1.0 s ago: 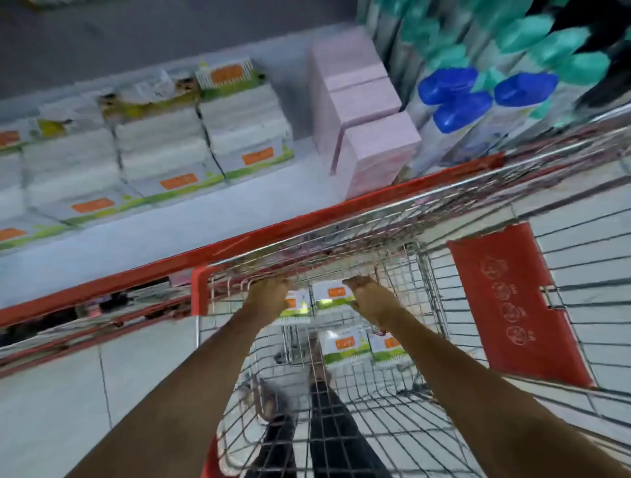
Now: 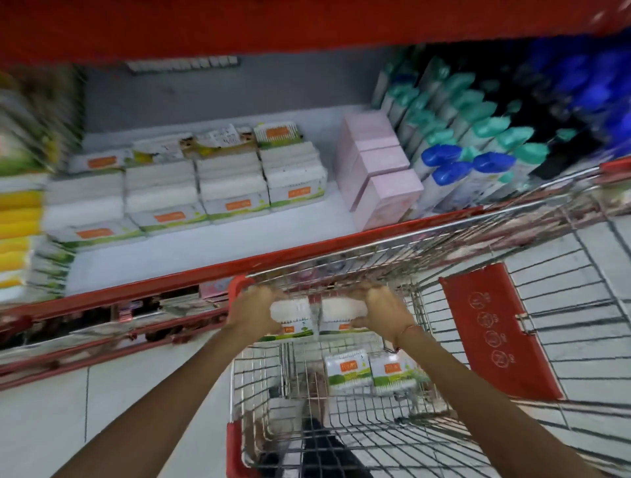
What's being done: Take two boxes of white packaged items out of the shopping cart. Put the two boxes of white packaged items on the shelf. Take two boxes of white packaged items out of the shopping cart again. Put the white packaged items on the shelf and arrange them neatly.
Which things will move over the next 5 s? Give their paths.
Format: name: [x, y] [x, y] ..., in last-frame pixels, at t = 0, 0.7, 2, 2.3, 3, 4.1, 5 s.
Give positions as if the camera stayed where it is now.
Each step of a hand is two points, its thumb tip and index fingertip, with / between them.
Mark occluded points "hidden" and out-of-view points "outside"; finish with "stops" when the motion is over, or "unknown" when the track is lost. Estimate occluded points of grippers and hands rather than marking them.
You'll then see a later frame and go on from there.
white pack with orange and green label: [289, 318] [133, 239] [96, 265] stops
white pack with orange and green label: [342, 314] [197, 230] [164, 252] stops
white pack with orange and green label: [348, 370] [348, 370] [348, 370] [348, 370] [354, 369] [252, 245] [245, 232]
white pack with orange and green label: [392, 372] [392, 372] [392, 372] [392, 372] [384, 375] [315, 240] [293, 224]
left hand: [286, 331]/[289, 297] [99, 265]/[92, 215] [289, 287]/[292, 276] [355, 325]/[350, 318] [350, 377]/[341, 346] [237, 265]/[238, 219] [230, 241]/[224, 208]
right hand: [346, 325]/[355, 299] [187, 243]/[183, 197] [317, 294]/[316, 282] [381, 331]/[375, 322] [395, 373]/[387, 349] [317, 254]/[318, 211] [289, 227]/[289, 201]

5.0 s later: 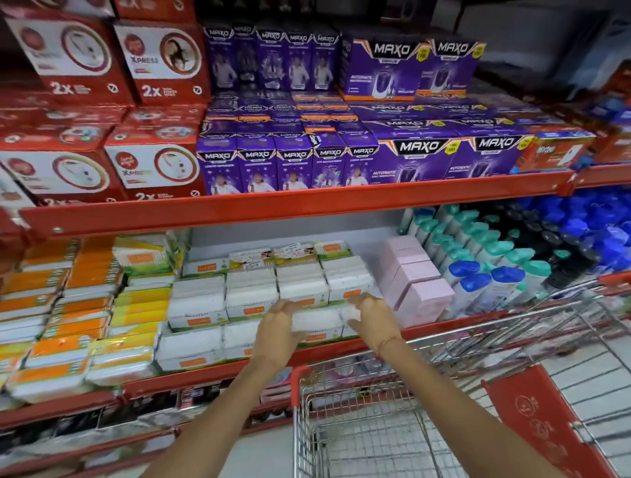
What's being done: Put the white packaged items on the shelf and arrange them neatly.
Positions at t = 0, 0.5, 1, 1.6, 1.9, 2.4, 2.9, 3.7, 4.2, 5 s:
white pack with orange and green label: [189, 349] [196, 345] [197, 331] stops
white pack with orange and green label: [240, 340] [254, 337] [252, 323] stops
white pack with orange and green label: [317, 324] [314, 325] [314, 325] [314, 325] [315, 325] [309, 311] [314, 308] stops
white pack with orange and green label: [352, 319] [364, 319] [364, 319] [364, 319] [364, 318] [355, 303] [352, 300] stops
left hand: [306, 331]/[302, 304] [189, 346]/[196, 362] [194, 327]/[201, 335] [245, 324]/[254, 352] [309, 316]/[310, 342] [308, 307]/[304, 315] [306, 304]/[307, 321] [217, 345]/[198, 289] [258, 342]/[225, 270] [322, 319]/[300, 265]
right hand: [351, 321]/[349, 301] [254, 331]/[258, 340] [256, 319]/[263, 320] [296, 321]/[297, 346] [367, 315]/[364, 327] [359, 300]/[358, 309] [347, 291]/[350, 318] [237, 335]/[244, 273] [262, 329]/[271, 263] [342, 315]/[341, 257]

